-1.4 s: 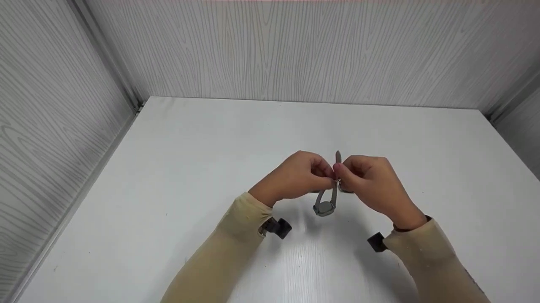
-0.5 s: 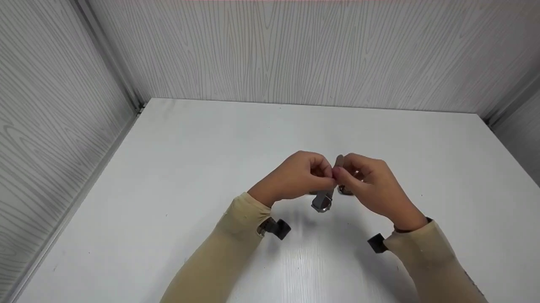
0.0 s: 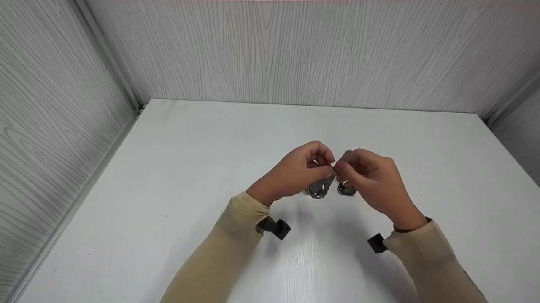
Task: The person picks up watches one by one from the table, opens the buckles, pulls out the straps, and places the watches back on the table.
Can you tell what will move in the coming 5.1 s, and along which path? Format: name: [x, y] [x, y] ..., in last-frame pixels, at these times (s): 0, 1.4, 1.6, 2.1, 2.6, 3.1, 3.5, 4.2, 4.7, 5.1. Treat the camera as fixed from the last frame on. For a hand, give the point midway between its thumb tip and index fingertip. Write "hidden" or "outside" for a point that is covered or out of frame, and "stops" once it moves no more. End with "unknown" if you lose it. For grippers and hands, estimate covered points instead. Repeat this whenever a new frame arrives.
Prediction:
gray-strapped wristwatch: [319, 188] [328, 194] [326, 198] [322, 193] [325, 192] [326, 191] [327, 191] [329, 187] stops
left hand: [329, 163] [333, 167] [330, 168] [328, 165] [327, 162] [327, 161] [327, 160] [324, 154] stops

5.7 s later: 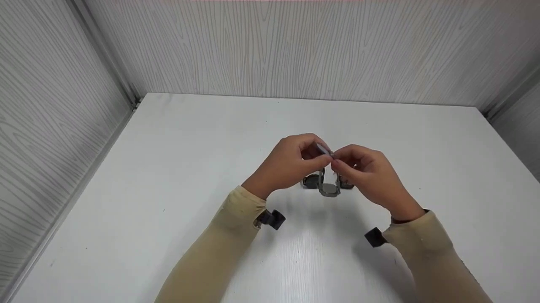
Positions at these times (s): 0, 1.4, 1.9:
gray-strapped wristwatch: [329, 189] [329, 184] [320, 174]
left hand: [328, 154] [319, 142] [310, 148]

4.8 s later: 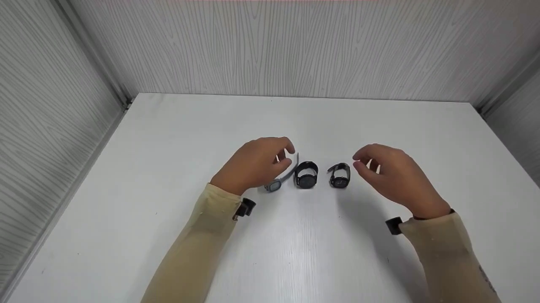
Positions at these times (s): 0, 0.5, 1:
left hand: [286, 154] [293, 168] [296, 172]

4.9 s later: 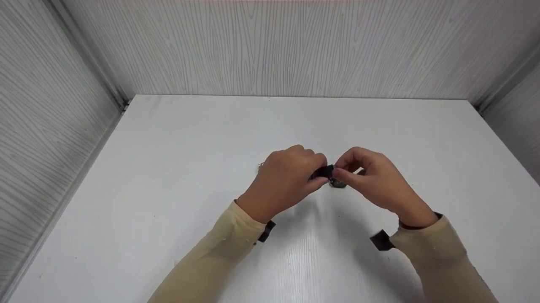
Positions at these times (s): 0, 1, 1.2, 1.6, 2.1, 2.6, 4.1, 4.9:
large black wristwatch: [324, 173] [327, 180] [328, 180] [330, 183] [333, 186] [333, 183] [326, 179] [319, 187]

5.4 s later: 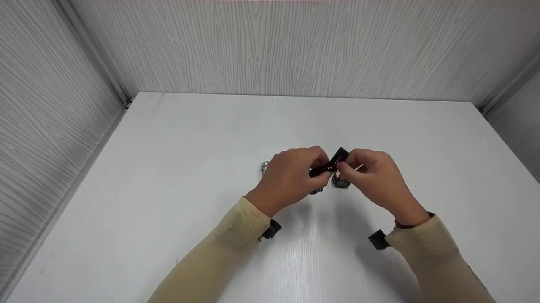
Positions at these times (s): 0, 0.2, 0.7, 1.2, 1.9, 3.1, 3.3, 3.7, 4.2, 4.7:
large black wristwatch: [325, 171] [325, 172] [321, 188] [322, 188] [321, 187] [324, 172] stops

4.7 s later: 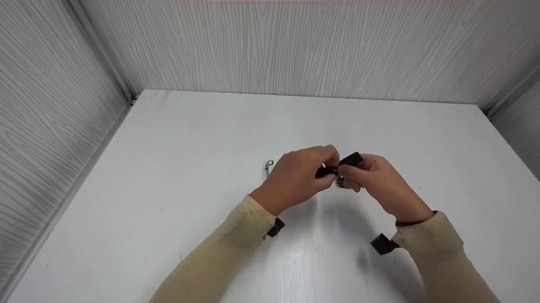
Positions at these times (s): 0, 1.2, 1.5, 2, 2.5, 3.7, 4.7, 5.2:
large black wristwatch: [328, 172] [326, 169] [327, 170] [327, 171] [326, 172] [324, 179] [324, 190] [326, 191]

